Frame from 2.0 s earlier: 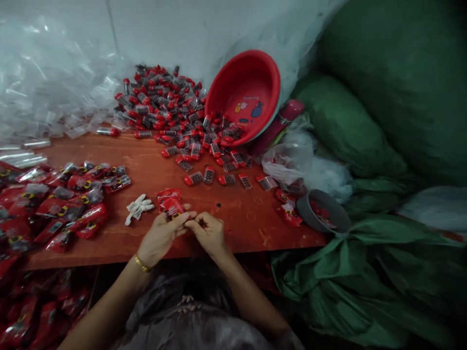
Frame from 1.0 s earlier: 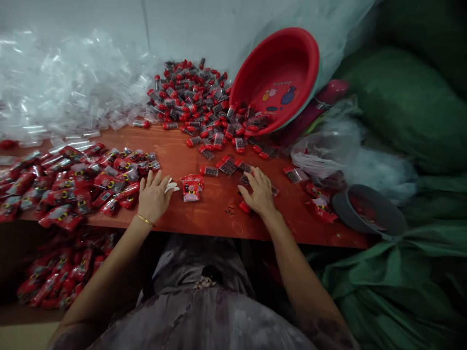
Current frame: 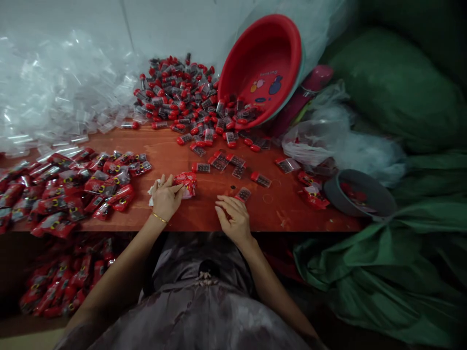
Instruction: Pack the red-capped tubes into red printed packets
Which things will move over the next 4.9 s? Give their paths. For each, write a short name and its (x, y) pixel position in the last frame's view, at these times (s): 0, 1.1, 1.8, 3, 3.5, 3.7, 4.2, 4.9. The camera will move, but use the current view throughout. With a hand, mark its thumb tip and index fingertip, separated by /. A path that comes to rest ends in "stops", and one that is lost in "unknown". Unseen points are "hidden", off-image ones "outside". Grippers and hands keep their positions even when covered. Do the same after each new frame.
red-capped tube: (242, 195) (242, 196) (246, 208) (227, 207) (225, 204) (227, 201) (222, 199) (221, 198)
red printed packet: (186, 186) (207, 191) (211, 196) (214, 193) (211, 189) (214, 186) (212, 187) (217, 193)
left hand: (183, 188)/(183, 186) (210, 188)/(203, 193) (214, 188)/(208, 193) (218, 199)/(214, 200) (220, 197)/(220, 202) (224, 200)/(224, 201) (223, 195)/(220, 196) (232, 200)/(233, 207)
right hand: (219, 207)/(214, 205) (239, 195)/(232, 181) (244, 207)/(245, 208) (227, 212)/(224, 208) (223, 206)/(221, 204) (226, 203)/(223, 202) (222, 204)/(222, 202) (223, 207)/(229, 215)

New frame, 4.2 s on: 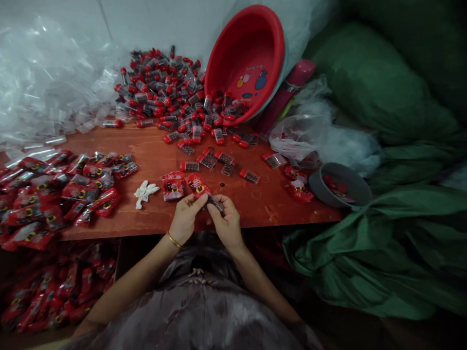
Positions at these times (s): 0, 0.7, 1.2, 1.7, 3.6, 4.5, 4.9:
red printed packet: (199, 188) (204, 194) (173, 191) hidden hidden hidden hidden
red-capped tube: (250, 176) (250, 176) (250, 176) (244, 182) (247, 180) (246, 179) (236, 196)
red printed packet: (174, 188) (174, 188) (174, 188) (174, 188) (198, 186) (202, 184) (203, 189)
left hand: (210, 196)/(208, 197) (218, 201)/(220, 207) (184, 193)/(188, 197) (148, 180)/(143, 176) (202, 188)/(196, 197) (204, 184)/(196, 189) (205, 185)/(196, 193)
right hand: (210, 204)/(211, 202) (211, 207)/(217, 215) (190, 197)/(199, 187) (241, 186)/(248, 177) (201, 194)/(198, 195) (242, 181)/(249, 177) (234, 201)/(234, 195)

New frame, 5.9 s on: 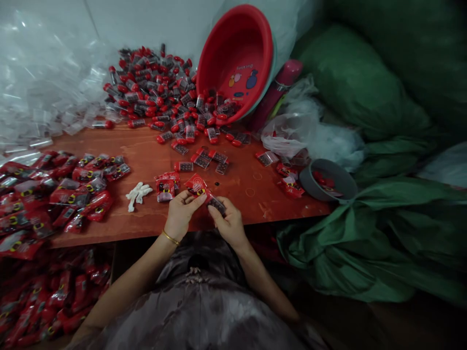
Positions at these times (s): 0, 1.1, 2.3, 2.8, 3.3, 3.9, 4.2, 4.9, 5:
red-capped tube: (215, 202) (207, 196) hidden hidden hidden hidden hidden hidden hidden
red printed packet: (166, 188) (166, 188) (166, 188) (166, 188) (167, 188) (175, 182) (186, 185) (183, 184) (181, 184)
left hand: (207, 196)/(200, 192) (205, 194)/(205, 197) (91, 159)/(105, 162) (142, 192)/(140, 194) (168, 195)/(169, 187) (176, 190)/(177, 181) (190, 191)/(189, 191) (186, 183)/(181, 192) (184, 182)/(179, 191)
right hand: (210, 207)/(210, 204) (210, 205)/(207, 205) (216, 170)/(218, 158) (222, 176)/(222, 169) (221, 176)/(221, 169) (191, 190)/(186, 189) (194, 190)/(194, 202) (210, 170)/(208, 173) (218, 163)/(222, 163)

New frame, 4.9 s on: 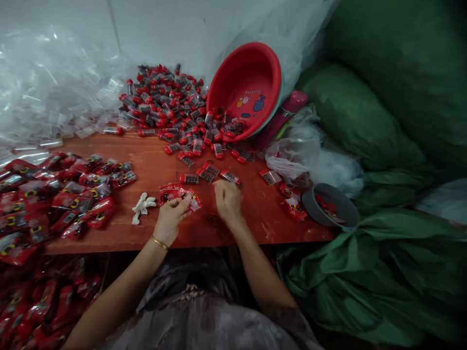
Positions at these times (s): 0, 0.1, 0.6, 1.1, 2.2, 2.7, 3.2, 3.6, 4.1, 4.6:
red-capped tube: (230, 177) (230, 177) (222, 197) (212, 231) (209, 233) (207, 230) (208, 221) (204, 223) (199, 219) (206, 217)
red printed packet: (191, 198) (190, 199) (190, 202) (197, 210) (196, 210) (197, 207) (195, 203) (191, 204) (187, 206) (198, 202)
left hand: (194, 197)/(187, 205) (192, 197)/(185, 204) (189, 198)/(184, 203) (201, 207)/(193, 216) (195, 203)/(194, 210) (200, 205)/(196, 208) (207, 213)/(202, 210) (206, 211)/(202, 210) (196, 208)/(203, 209) (200, 210)/(209, 217)
right hand: (216, 185)/(213, 188) (224, 178)/(227, 178) (225, 200)/(219, 204) (220, 230)/(216, 243) (215, 240)/(209, 222) (210, 238)/(207, 218) (207, 228)/(212, 208) (202, 229)/(207, 211) (206, 226)/(206, 234) (209, 227)/(208, 237)

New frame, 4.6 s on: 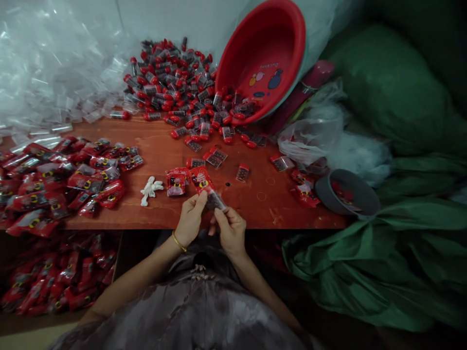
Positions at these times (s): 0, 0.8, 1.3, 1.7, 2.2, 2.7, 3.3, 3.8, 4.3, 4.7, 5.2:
red printed packet: (204, 185) (207, 187) (209, 190) (208, 198) (52, 158) hidden hidden hidden hidden hidden hidden
bunch of filled red packets: (89, 177) (89, 177) (89, 177) (89, 177) (89, 177) (89, 177) (67, 195) (17, 249) (48, 280) stops
bunch of filled red packets: hidden hidden hidden outside outside outside outside outside (21, 180) (20, 199) (1, 293)
left hand: (207, 192)/(216, 200) (215, 199)/(219, 201) (218, 199)/(224, 203) (220, 203)/(224, 206) (35, 158)/(62, 155) outside (50, 200)/(32, 182) outside outside (20, 195)/(21, 182) outside
right hand: (216, 209)/(215, 219) (215, 209)/(214, 220) (216, 207)/(215, 218) (207, 210)/(216, 221) (210, 208)/(210, 216) (115, 184)/(122, 148) (76, 176)/(92, 161) outside/(7, 225) (41, 155)/(58, 139) (32, 191)/(38, 176) outside

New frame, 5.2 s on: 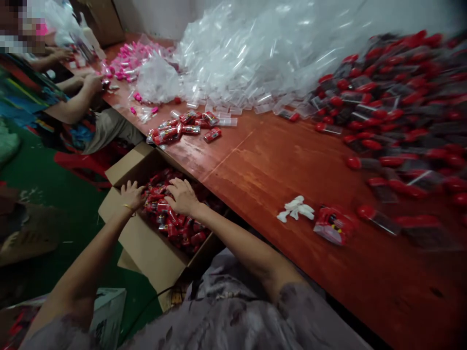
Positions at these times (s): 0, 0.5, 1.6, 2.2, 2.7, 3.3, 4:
bunch of red-capped tubes: hidden outside outside (452, 220) outside outside outside
left hand: (148, 194)/(147, 190) (225, 205)/(237, 184) (266, 209)/(276, 191) (284, 209)/(276, 192) (286, 208)/(277, 194) (317, 213)/(305, 197) (347, 235)/(348, 219)
right hand: (165, 198)/(165, 191) (336, 184)/(328, 181) (459, 159)/outside (457, 209)/(451, 183) (352, 195)/(362, 180) (374, 262)/(361, 250) (384, 278)/(363, 267)

